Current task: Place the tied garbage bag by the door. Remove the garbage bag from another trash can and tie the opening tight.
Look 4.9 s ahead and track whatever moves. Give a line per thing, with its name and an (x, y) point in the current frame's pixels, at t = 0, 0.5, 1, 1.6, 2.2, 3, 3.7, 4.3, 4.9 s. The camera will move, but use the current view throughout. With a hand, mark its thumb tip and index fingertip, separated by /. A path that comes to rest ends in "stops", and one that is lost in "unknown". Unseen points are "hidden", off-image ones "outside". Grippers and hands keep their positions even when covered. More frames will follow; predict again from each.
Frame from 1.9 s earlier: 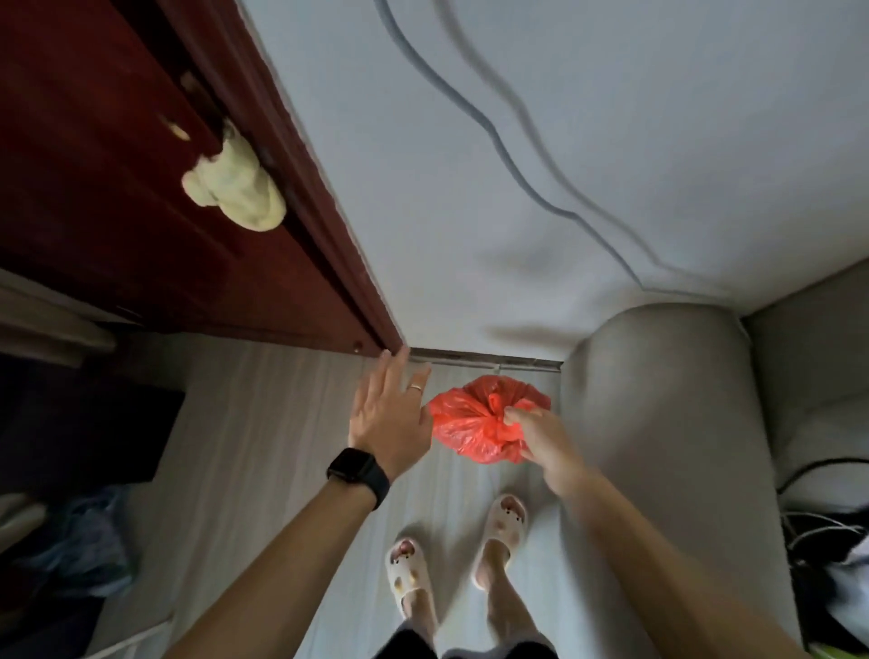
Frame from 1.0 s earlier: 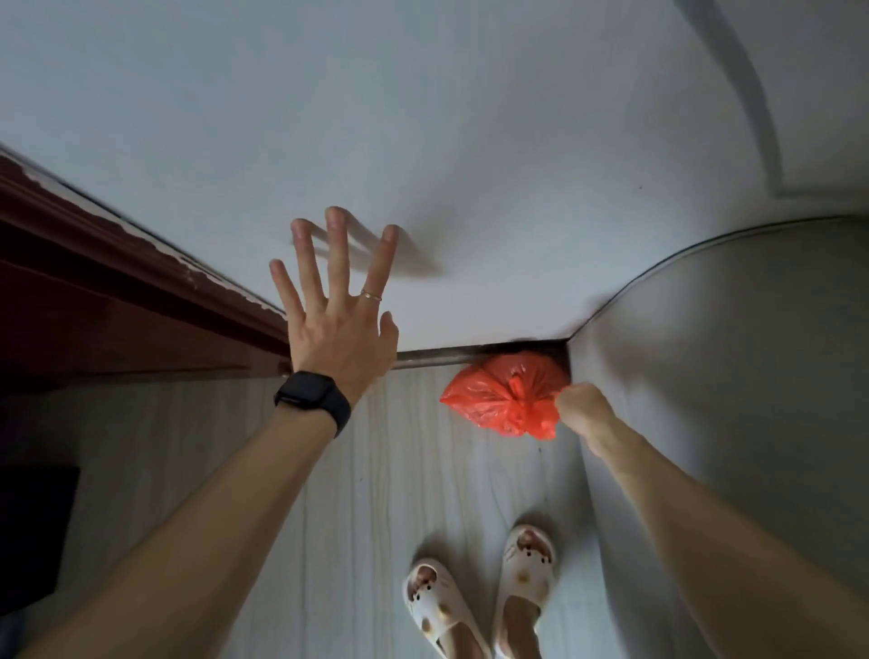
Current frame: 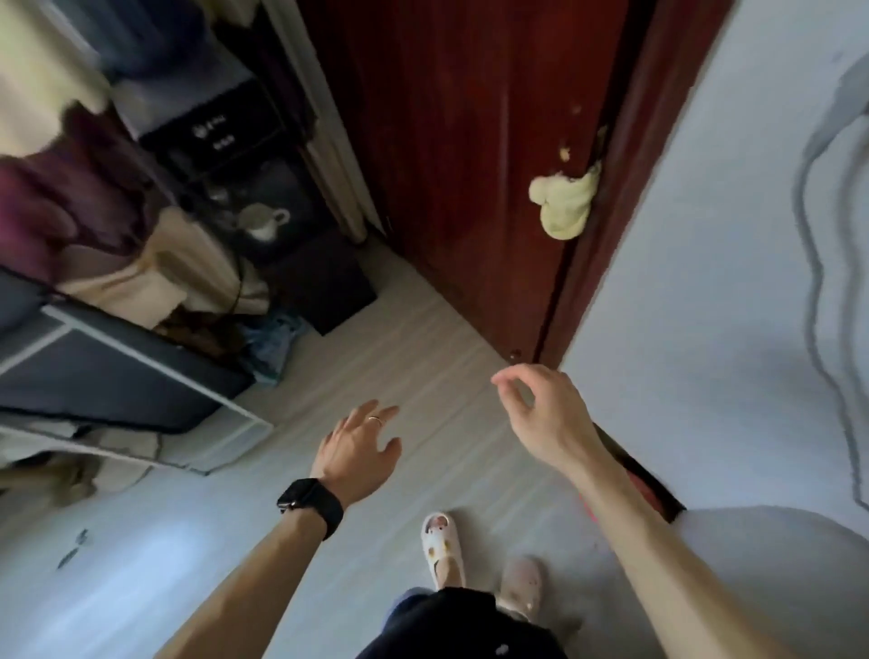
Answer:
left hand: (396, 438)/(395, 402) outside outside unknown
right hand: (504, 386)/(494, 385) outside outside unknown

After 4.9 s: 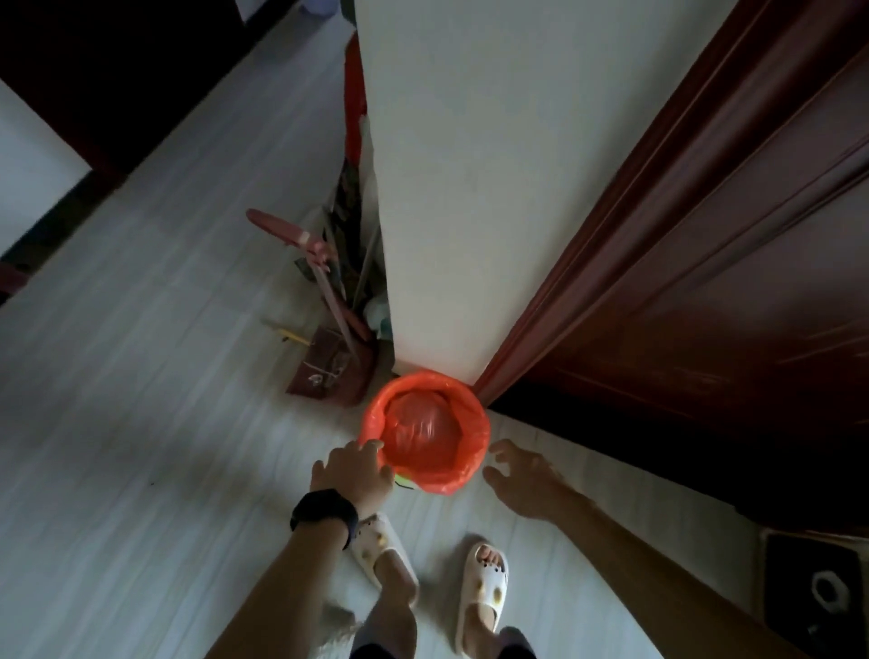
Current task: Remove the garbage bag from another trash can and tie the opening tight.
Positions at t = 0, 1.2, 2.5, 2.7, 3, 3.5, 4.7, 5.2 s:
large red garbage bag: (425, 431) (429, 438) (406, 439) (404, 444) (404, 462) (402, 469) (410, 467) (435, 473)
left hand: (392, 462)/(383, 443) (403, 410)/(407, 379) (356, 425)/(349, 439) (358, 395)/(360, 405) (411, 429)/(417, 438) (406, 459)/(421, 427) (367, 434)/(362, 409) (371, 428)/(363, 411)
right hand: (485, 464)/(490, 445) (485, 445)/(478, 444) (421, 474)/(434, 472) (421, 474)/(434, 463) (445, 443)/(434, 450) (401, 454)/(410, 453) (470, 390)/(462, 399) (534, 376)/(514, 388)

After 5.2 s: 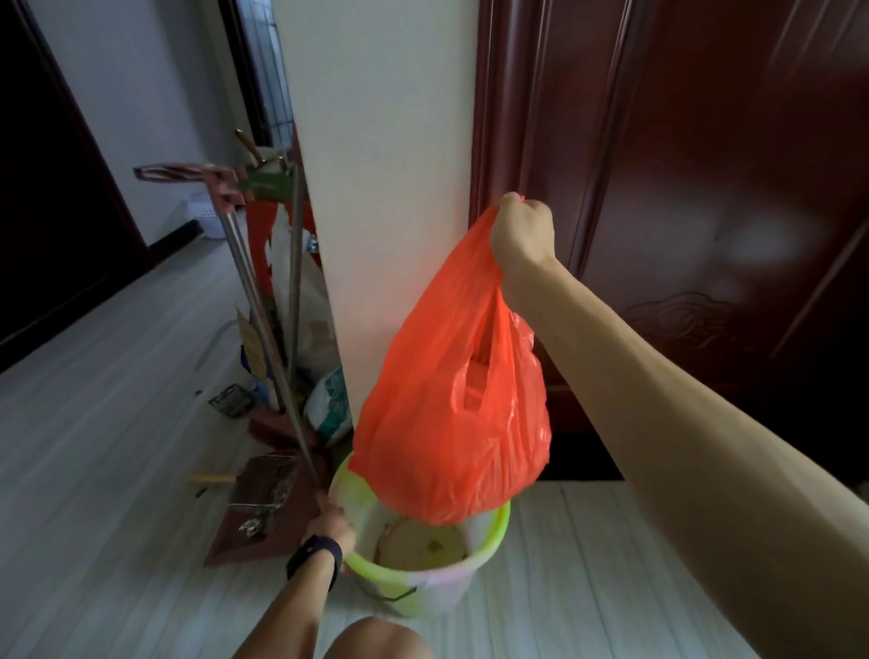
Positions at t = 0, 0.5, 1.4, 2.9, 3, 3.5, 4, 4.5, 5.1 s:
large red garbage bag: (452, 405) (537, 432) (670, 539) (668, 577) (656, 577) (640, 585) (631, 572) (634, 576) (641, 585)
left hand: (343, 514)/(325, 500) (431, 449)/(416, 437) (520, 508)/(525, 488) (659, 540)/(640, 478) (648, 523)/(646, 490) (600, 482)/(605, 506) (606, 478)/(627, 496) (622, 479)/(635, 503) (663, 513)/(660, 516)
right hand: (513, 200)/(498, 214) (638, 202)/(618, 220) (663, 428)/(662, 451) (713, 518)/(703, 545) (703, 513)/(689, 537) (694, 528)/(675, 537) (692, 525)/(670, 526) (685, 523)/(678, 519) (663, 528)/(650, 525)

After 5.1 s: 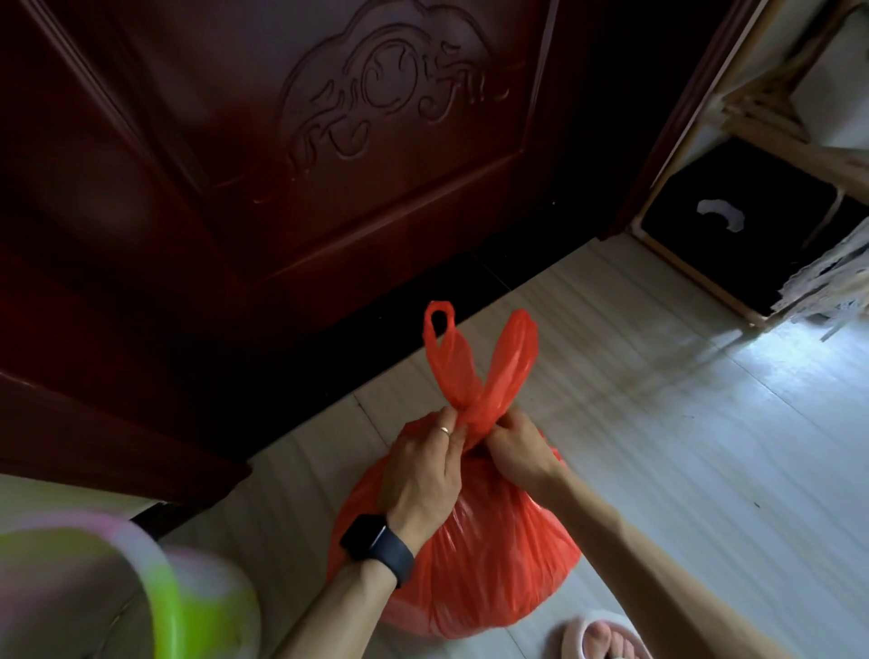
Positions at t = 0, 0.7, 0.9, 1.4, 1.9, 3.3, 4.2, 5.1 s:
large red garbage bag: (468, 543) (481, 547) (472, 544) (466, 549) (474, 554) (476, 546) (482, 557) (475, 554)
left hand: (466, 422)/(465, 417) (503, 449)/(501, 466) (492, 433)/(481, 450) (488, 390)/(512, 451) (474, 393)/(481, 375) (429, 463)/(427, 442) (492, 447)/(474, 443) (507, 469)/(498, 460)
right hand: (475, 424)/(458, 436) (506, 415)/(517, 435) (507, 431)/(501, 433) (507, 430)/(518, 426) (478, 434)/(474, 432) (530, 516)/(512, 498) (497, 448)/(487, 473) (512, 437)/(520, 459)

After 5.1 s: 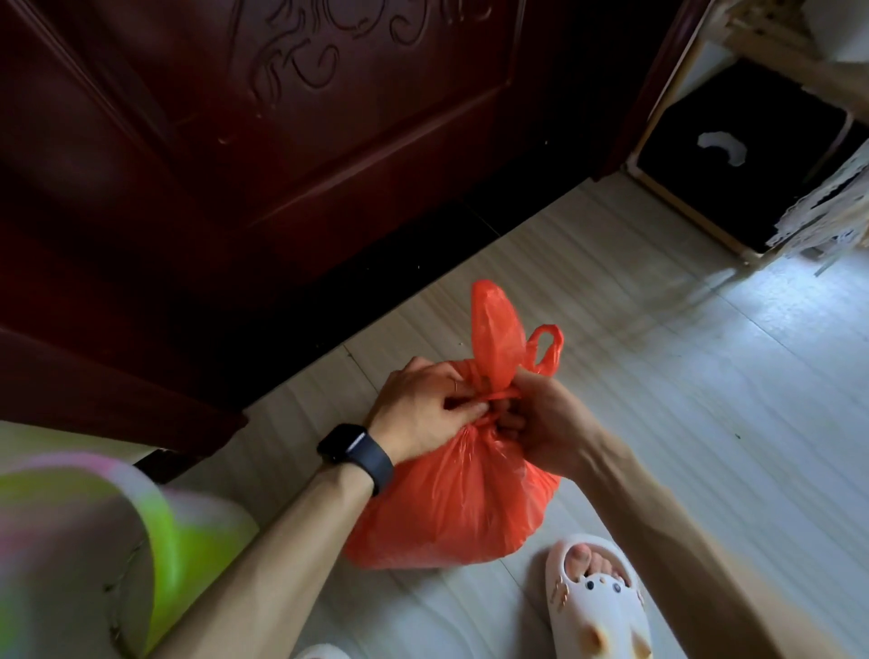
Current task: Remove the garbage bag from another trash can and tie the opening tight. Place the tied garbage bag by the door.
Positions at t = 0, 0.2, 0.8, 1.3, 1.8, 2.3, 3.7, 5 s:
large red garbage bag: (458, 482) (451, 474) (452, 480) (464, 494) (481, 508) (502, 544) (442, 444) hidden
left hand: (489, 405)/(481, 398) (482, 398)/(482, 400) (480, 382)/(481, 391) (466, 402)/(461, 408) (442, 434)/(430, 428) (538, 457)/(509, 444) (470, 478)/(453, 420) unknown
right hand: (493, 374)/(499, 393) (483, 388)/(482, 393) (490, 395)/(503, 381) (476, 398)/(494, 403) (542, 444)/(541, 451) (564, 419)/(552, 434) (475, 378)/(475, 416) unknown

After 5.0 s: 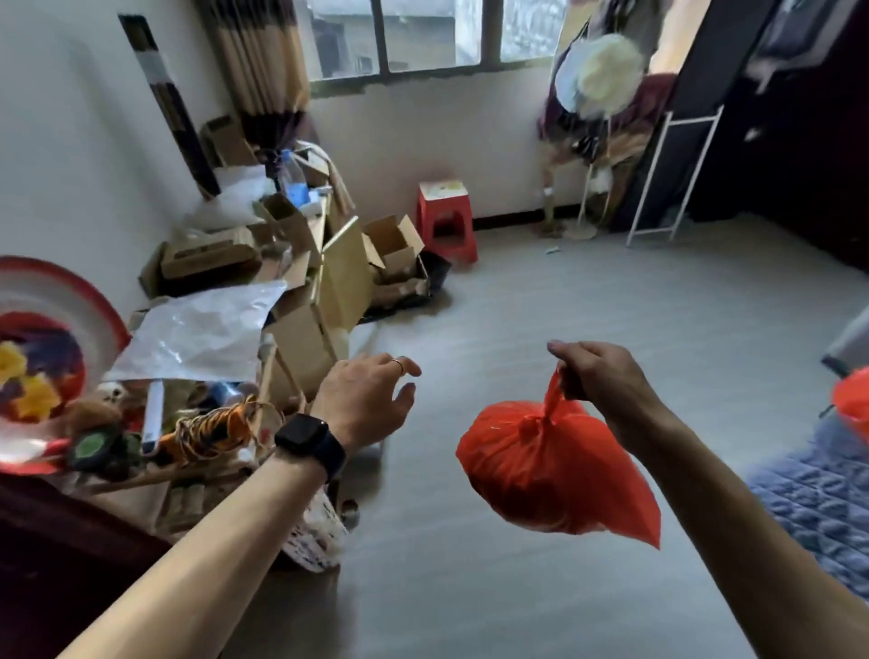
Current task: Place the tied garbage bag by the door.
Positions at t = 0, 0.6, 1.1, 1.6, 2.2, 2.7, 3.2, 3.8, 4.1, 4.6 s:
large red garbage bag: (557, 469) (580, 297) (651, 214) (707, 176) (785, 136) (868, 124) outside outside outside outside
left hand: (413, 381)/(419, 365) (509, 212)/(514, 210) (601, 166)/(605, 166) (665, 144)/(668, 146) (759, 115)/(762, 119) (830, 107)/(830, 114) outside outside outside outside
right hand: (547, 342)/(558, 371) (644, 212)/(646, 227) (688, 161)/(689, 170) (747, 140)/(747, 144) (829, 106)/(827, 109) outside outside outside outside outside

